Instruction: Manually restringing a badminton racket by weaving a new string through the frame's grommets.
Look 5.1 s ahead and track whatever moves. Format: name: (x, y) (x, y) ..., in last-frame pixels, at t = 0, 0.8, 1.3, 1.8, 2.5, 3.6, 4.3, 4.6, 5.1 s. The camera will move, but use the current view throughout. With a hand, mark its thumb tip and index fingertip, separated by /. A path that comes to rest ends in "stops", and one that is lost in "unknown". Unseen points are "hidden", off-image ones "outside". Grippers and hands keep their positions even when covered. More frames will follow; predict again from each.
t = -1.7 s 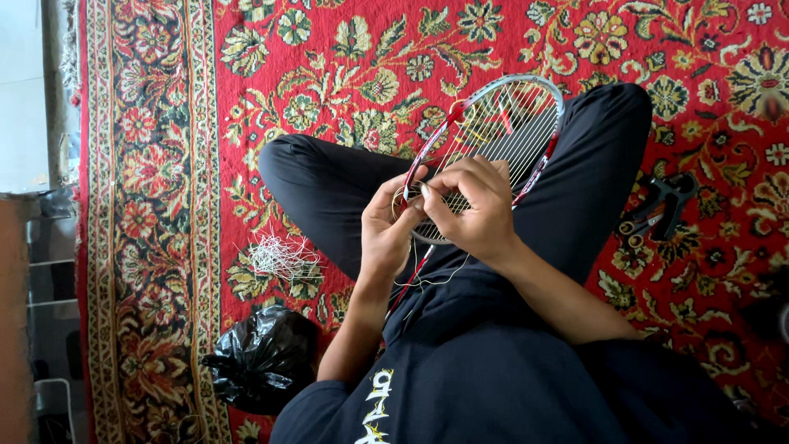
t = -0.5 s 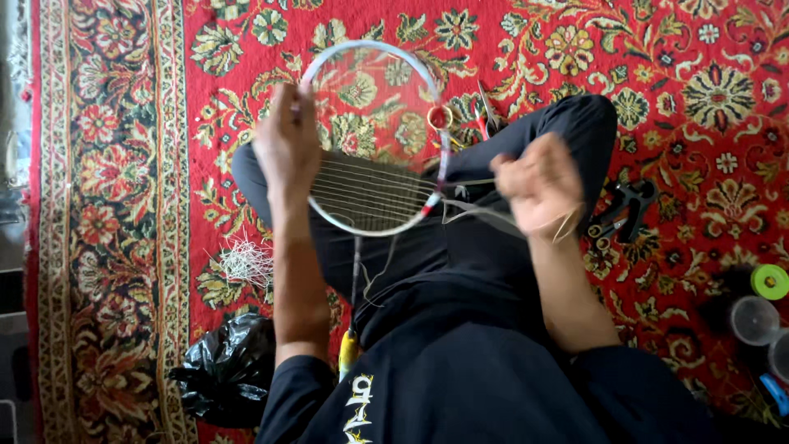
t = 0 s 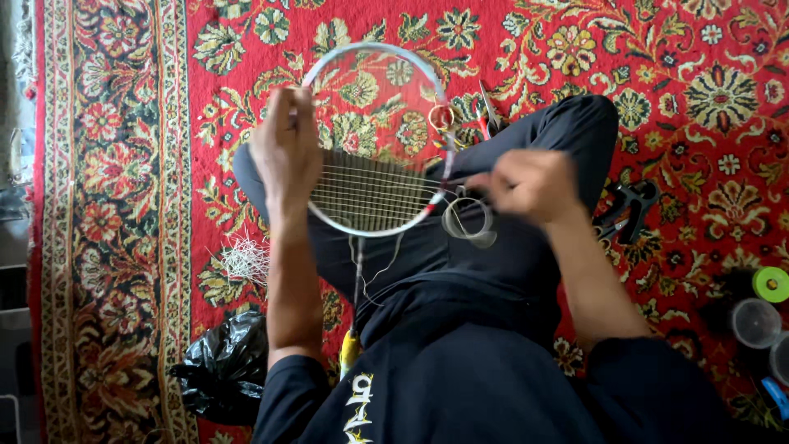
red and white badminton racket: (374, 154) (377, 153) (356, 156) (375, 150) (378, 141) (419, 142) (439, 136) (433, 135) (287, 126)
pale yellow racket string: (466, 210) (475, 232) (468, 189) (455, 197) (456, 186) (489, 145) (501, 137) (499, 135) (584, 141)
left hand: (293, 93)/(304, 112) (294, 89)/(304, 113) (274, 90)/(280, 116) (296, 88)/(301, 105) (302, 78)/(307, 103) (355, 140)/(360, 151) (397, 170)/(429, 148) (384, 164)/(370, 142) (236, 166)/(220, 151)
right hand: (474, 172)/(509, 184) (455, 197)/(455, 203) (542, 118)/(551, 80) (486, 180)/(471, 171) (477, 189)/(468, 210) (504, 150)/(536, 160) (512, 140)/(539, 153) (506, 142)/(530, 150) (618, 93)/(614, 89)

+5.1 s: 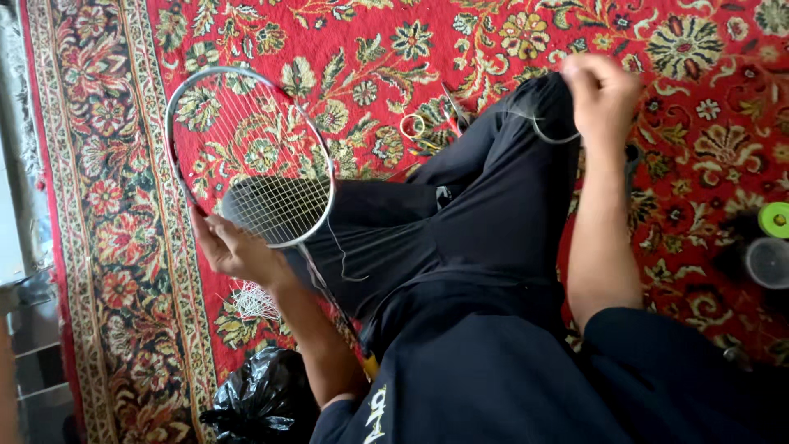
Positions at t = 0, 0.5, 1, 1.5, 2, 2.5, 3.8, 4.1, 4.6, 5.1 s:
red and white badminton racket: (256, 170) (402, 146) (353, 152) (344, 157) (375, 158) (386, 160) (389, 165) (400, 166) (407, 163) (406, 169)
pale yellow racket string: (540, 123) (384, 174) (455, 126) (469, 121) (464, 222) (455, 237) (472, 240) (454, 221) (462, 214) (448, 192)
left hand: (216, 217)/(199, 206) (361, 183)/(371, 173) (312, 177)/(323, 172) (292, 188)/(308, 180) (330, 181)/(312, 169) (343, 177)/(330, 163) (343, 184)/(322, 170) (362, 199)/(284, 194) (371, 190)/(329, 172) (377, 195)/(348, 184)
right hand: (559, 72)/(556, 69) (391, 168)/(380, 158) (508, 106)/(503, 102) (566, 91)/(568, 94) (475, 181)/(479, 184) (480, 193)/(482, 200) (459, 191)/(464, 161) (455, 179)/(466, 153) (458, 187)/(455, 147) (445, 161)/(443, 114)

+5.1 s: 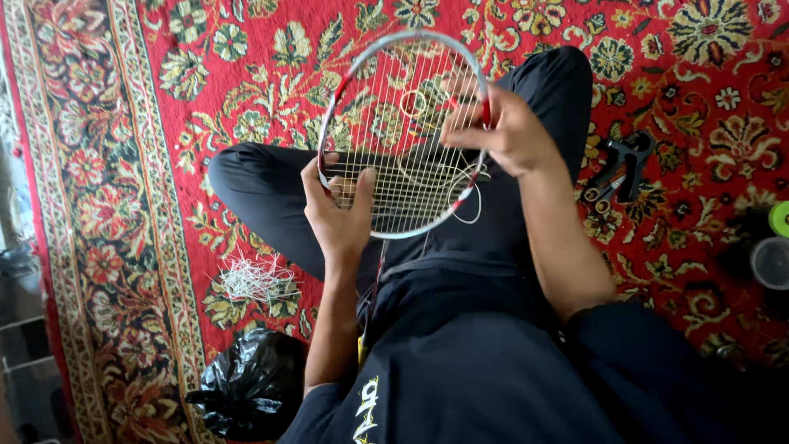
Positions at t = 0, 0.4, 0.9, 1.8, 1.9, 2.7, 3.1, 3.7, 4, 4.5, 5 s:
red and white badminton racket: (402, 146) (401, 163) (404, 163) (420, 161) (419, 158) (423, 165) (430, 164) (427, 160) (428, 128) (431, 134) (436, 138)
pale yellow racket string: (446, 173) (484, 194) (477, 191) (499, 200) (503, 198) (508, 208) (505, 222) (489, 221) (458, 221) (511, 204) (520, 201)
left hand: (369, 173)/(337, 160) (375, 193)/(346, 183) (377, 188)/(348, 182) (386, 184)/(358, 175) (389, 184)/(359, 174) (397, 185)/(365, 173) (404, 179)/(357, 147) (372, 134)/(368, 110) (382, 158)/(363, 130) (384, 176)/(361, 144) (389, 181)/(365, 141)
right hand: (445, 139)/(446, 85) (448, 98)/(440, 51) (439, 97)/(430, 54) (428, 91)/(419, 50) (424, 89)/(414, 47) (409, 101)/(404, 75) (412, 119)/(386, 96) (393, 103)/(387, 102) (395, 157)/(378, 165) (375, 149)/(378, 147) (388, 157)/(395, 165)

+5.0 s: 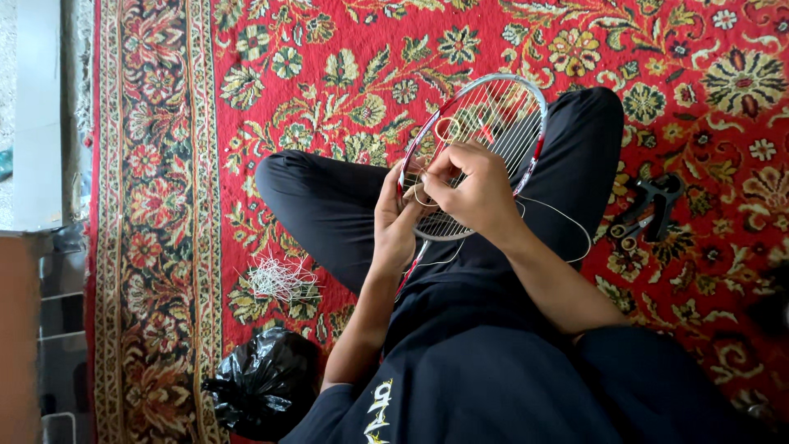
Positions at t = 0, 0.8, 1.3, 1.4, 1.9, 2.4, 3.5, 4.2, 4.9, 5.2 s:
red and white badminton racket: (471, 160) (473, 162) (391, 159) (384, 156) (371, 158) (391, 162) (420, 167) (442, 169) (444, 176) (445, 177)
pale yellow racket string: (549, 222) (548, 207) (488, 190) (470, 175) (490, 154) (475, 178) (475, 206) (477, 180) (512, 189) (516, 186)
left hand: (423, 196)/(405, 158) (424, 194)/(421, 160) (331, 108)/(340, 125) (313, 109)/(321, 131) (289, 112)/(303, 140) (312, 115)/(326, 139) (342, 117)/(350, 142) (380, 133)/(382, 125) (389, 141)/(389, 115) (401, 148)/(400, 121)
right hand: (427, 172)/(433, 178) (411, 179)/(413, 157) (557, 188)/(563, 175) (506, 190)/(527, 187) (536, 138)/(520, 134) (486, 193)/(486, 196) (482, 207)/(485, 181) (488, 182)/(502, 141) (495, 144)/(493, 94) (486, 134)/(489, 91)

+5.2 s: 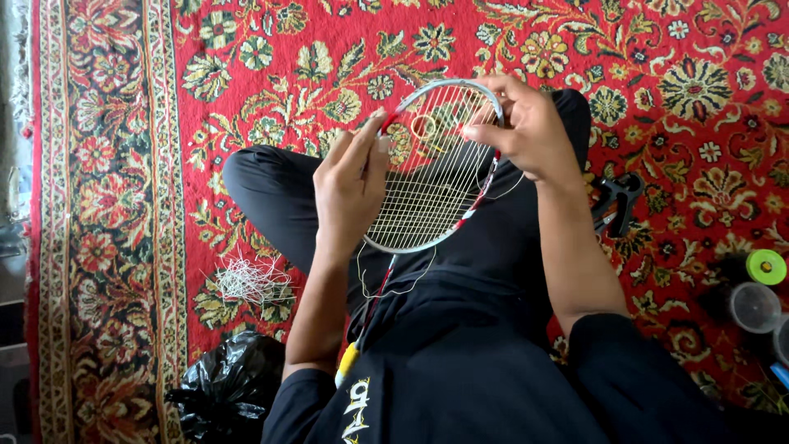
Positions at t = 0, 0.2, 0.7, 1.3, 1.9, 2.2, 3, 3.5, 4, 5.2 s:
red and white badminton racket: (427, 173) (430, 174) (429, 172) (430, 174) (434, 176) (433, 176) (433, 176) (434, 172) (426, 181) (447, 177)
pale yellow racket string: (496, 183) (508, 195) (508, 202) (512, 205) (517, 198) (520, 198) (517, 201) (511, 196) (501, 208) (387, 194)
left hand: (382, 141)/(381, 113) (375, 137)/(376, 115) (372, 138)/(372, 115) (378, 146)/(376, 120) (377, 141)/(377, 117) (377, 139)/(376, 117) (384, 143)/(382, 119) (400, 138)/(391, 113) (382, 133)/(385, 128) (393, 190)/(386, 169)
right hand: (467, 130)/(469, 87) (472, 131)/(467, 86) (465, 121)/(454, 78) (450, 118)/(444, 73) (446, 116)/(433, 78) (450, 120)/(437, 81) (429, 114)/(418, 76) (420, 125)/(402, 100) (397, 134)/(390, 119) (398, 175)/(402, 183)

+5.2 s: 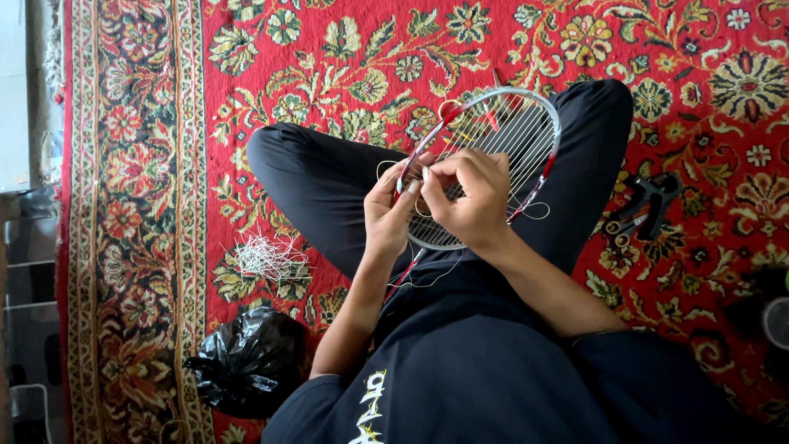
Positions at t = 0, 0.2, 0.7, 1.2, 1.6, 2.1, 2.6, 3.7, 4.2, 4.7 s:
red and white badminton racket: (476, 170) (475, 171) (474, 166) (397, 152) (359, 142) (386, 147) (407, 153) (415, 158) (443, 162) (454, 161)
pale yellow racket string: (414, 185) (414, 188) (404, 196) (483, 183) (495, 142) (495, 158) (477, 180) (482, 213) (482, 182) (487, 165)
left hand: (418, 180)/(413, 158) (419, 182)/(413, 158) (404, 199)/(426, 170) (347, 90)/(349, 118) (299, 85)/(309, 107) (327, 86)/(322, 121) (343, 85)/(338, 131) (353, 95)/(341, 134) (388, 113)/(389, 117) (436, 148)/(409, 94)
right hand: (427, 166)/(431, 174) (428, 166)/(431, 175) (419, 180)/(418, 170) (539, 156)/(554, 142) (549, 132)/(570, 167) (572, 130)/(565, 127) (495, 180)/(499, 183) (487, 199)/(494, 181) (489, 176)/(503, 160) (496, 147)/(502, 110)

